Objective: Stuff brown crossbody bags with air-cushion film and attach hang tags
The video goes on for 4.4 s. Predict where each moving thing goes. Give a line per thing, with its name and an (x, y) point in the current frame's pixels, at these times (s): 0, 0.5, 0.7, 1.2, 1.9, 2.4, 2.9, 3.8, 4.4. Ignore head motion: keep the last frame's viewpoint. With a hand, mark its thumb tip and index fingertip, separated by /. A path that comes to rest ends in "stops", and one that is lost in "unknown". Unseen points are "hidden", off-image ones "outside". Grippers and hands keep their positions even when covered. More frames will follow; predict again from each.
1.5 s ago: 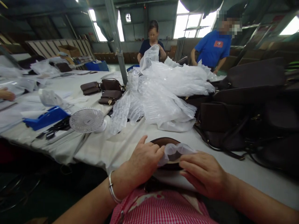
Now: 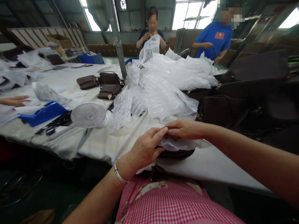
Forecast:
brown crossbody bag: (174, 150) (173, 148) (173, 147) (180, 149) (170, 162) (170, 160) (171, 161) (169, 158) (168, 156)
clear air-cushion film piece: (178, 144) (178, 147) (182, 146) (191, 150) (182, 157) (184, 161) (184, 161) (171, 153) (169, 155)
folded brown bag strap: hidden (154, 174) (153, 172) (162, 174) (164, 131) (161, 131) (168, 138) (165, 136) (165, 136)
left hand: (163, 150)/(169, 131) (160, 170)/(166, 165) (162, 166)/(168, 162) (172, 167)/(175, 163) (166, 147)/(170, 145) (161, 137)/(167, 137) (169, 145)/(169, 143) (154, 147)/(160, 146) (154, 146)/(153, 147)
right hand: (169, 134)/(164, 136) (190, 160)/(182, 149) (190, 154)/(182, 146) (192, 154)/(185, 143) (194, 153)/(186, 150) (192, 145)/(186, 144) (194, 154)/(186, 137) (170, 140)/(161, 136) (171, 147)/(157, 140)

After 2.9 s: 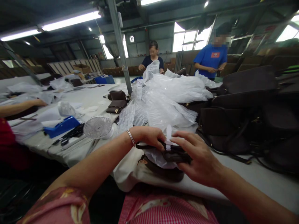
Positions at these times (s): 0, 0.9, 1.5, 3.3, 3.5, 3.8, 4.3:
brown crossbody bag: (164, 167) (162, 164) (162, 164) (168, 161) (175, 166) (180, 164) (184, 163)
clear air-cushion film piece: (161, 158) (160, 157) (160, 161) (176, 164) stops
folded brown bag strap: (166, 148) (158, 144) (156, 145) (173, 152) (185, 153) (192, 153) (196, 151)
left hand: (162, 152)/(163, 151) (148, 153)/(154, 152) (150, 154)/(150, 155) (159, 150)/(165, 153) (177, 154)/(183, 154) (187, 151)/(192, 152) (187, 151)/(184, 152)
right hand: (180, 158)/(171, 142) (164, 148)/(157, 145) (165, 155)/(154, 149) (186, 155)/(186, 153) (194, 159)/(190, 153) (202, 162)/(188, 142) (210, 158)/(204, 142)

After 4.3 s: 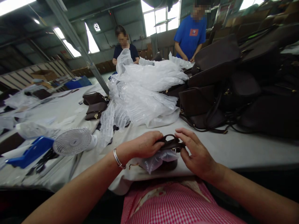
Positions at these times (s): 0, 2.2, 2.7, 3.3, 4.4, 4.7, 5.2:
brown crossbody bag: (161, 159) (158, 157) (157, 158) (144, 156) (154, 158) stops
clear air-cushion film piece: (158, 160) (158, 160) (158, 160) (143, 161) (150, 159) hidden hidden
folded brown bag strap: (171, 144) (164, 150) (162, 146) hidden hidden hidden hidden
left hand: (163, 145)/(161, 147) (155, 154)/(158, 155) (150, 151)/(152, 152) (136, 167)/(142, 158) (158, 176)/(156, 137) (158, 157)/(154, 153) (161, 155)/(158, 146)
right hand: (185, 146)/(175, 133) (172, 159)/(165, 156) (171, 148)/(166, 140) (154, 161)/(149, 161) (156, 168)/(152, 164) (168, 152)/(163, 149) (167, 156)/(162, 151)

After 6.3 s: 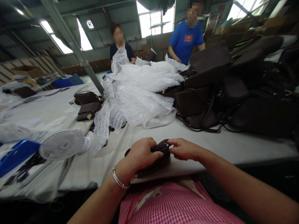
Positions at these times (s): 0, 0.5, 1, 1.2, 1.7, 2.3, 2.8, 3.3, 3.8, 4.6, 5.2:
brown crossbody bag: (153, 159) (153, 159) (148, 163) (144, 166) (138, 166) (142, 165) (146, 161) (143, 164) (141, 163) (140, 164) (144, 162)
clear air-cushion film piece: hidden hidden hidden hidden (140, 161) hidden hidden (146, 158) hidden hidden hidden
left hand: (161, 153)/(157, 151) (161, 153)/(156, 150) (159, 153)/(154, 152) (149, 155)/(149, 151) (138, 185)/(136, 157) (143, 164)/(150, 154) (147, 155)/(149, 155) (146, 168)/(142, 148) (143, 172)/(141, 162) (141, 171)/(138, 161) (141, 156)/(143, 154)
right hand: (170, 153)/(165, 151) (168, 141)/(170, 145) (156, 148)/(158, 152) (153, 149)/(155, 153) (151, 146)/(154, 149) (151, 142)/(154, 145) (154, 142)/(156, 148) (148, 146)/(150, 152) (148, 146)/(150, 152) (142, 149)/(146, 153) (146, 149)/(149, 154)

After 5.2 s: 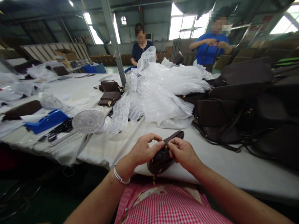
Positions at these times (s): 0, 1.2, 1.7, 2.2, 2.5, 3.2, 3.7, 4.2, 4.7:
brown crossbody bag: (164, 154) (162, 149) (162, 149) (164, 147) (164, 146) stops
left hand: (164, 147)/(165, 147) (165, 153)/(166, 147) (164, 160)/(157, 143) (162, 156)/(160, 144) (163, 155)/(160, 142) (165, 154)/(162, 143) (162, 149)/(161, 142) (164, 151)/(161, 142) (165, 149)/(162, 141)
right hand: (167, 143)/(168, 149) (162, 140)/(168, 146) (160, 150)/(165, 156) (159, 154)/(163, 160) (159, 155)/(158, 161) (161, 148)/(166, 155) (171, 146)/(170, 139) (169, 139)/(167, 137) (171, 139)/(169, 140)

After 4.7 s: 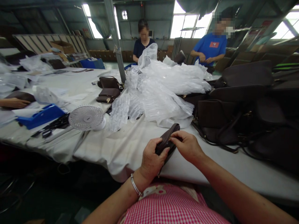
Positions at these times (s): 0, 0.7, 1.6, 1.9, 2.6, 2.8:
brown crossbody bag: (166, 144) (164, 146) (172, 149) stops
left hand: (166, 149)/(163, 141) (161, 155)/(156, 143) (159, 147)/(161, 141) (161, 145)/(162, 140) (154, 165)/(151, 151) (155, 162)/(152, 148)
right hand: (172, 139)/(170, 139) (161, 145)/(164, 152) (182, 134)/(182, 127) (186, 136)/(183, 130) (184, 151)/(183, 144) (183, 153)/(184, 146)

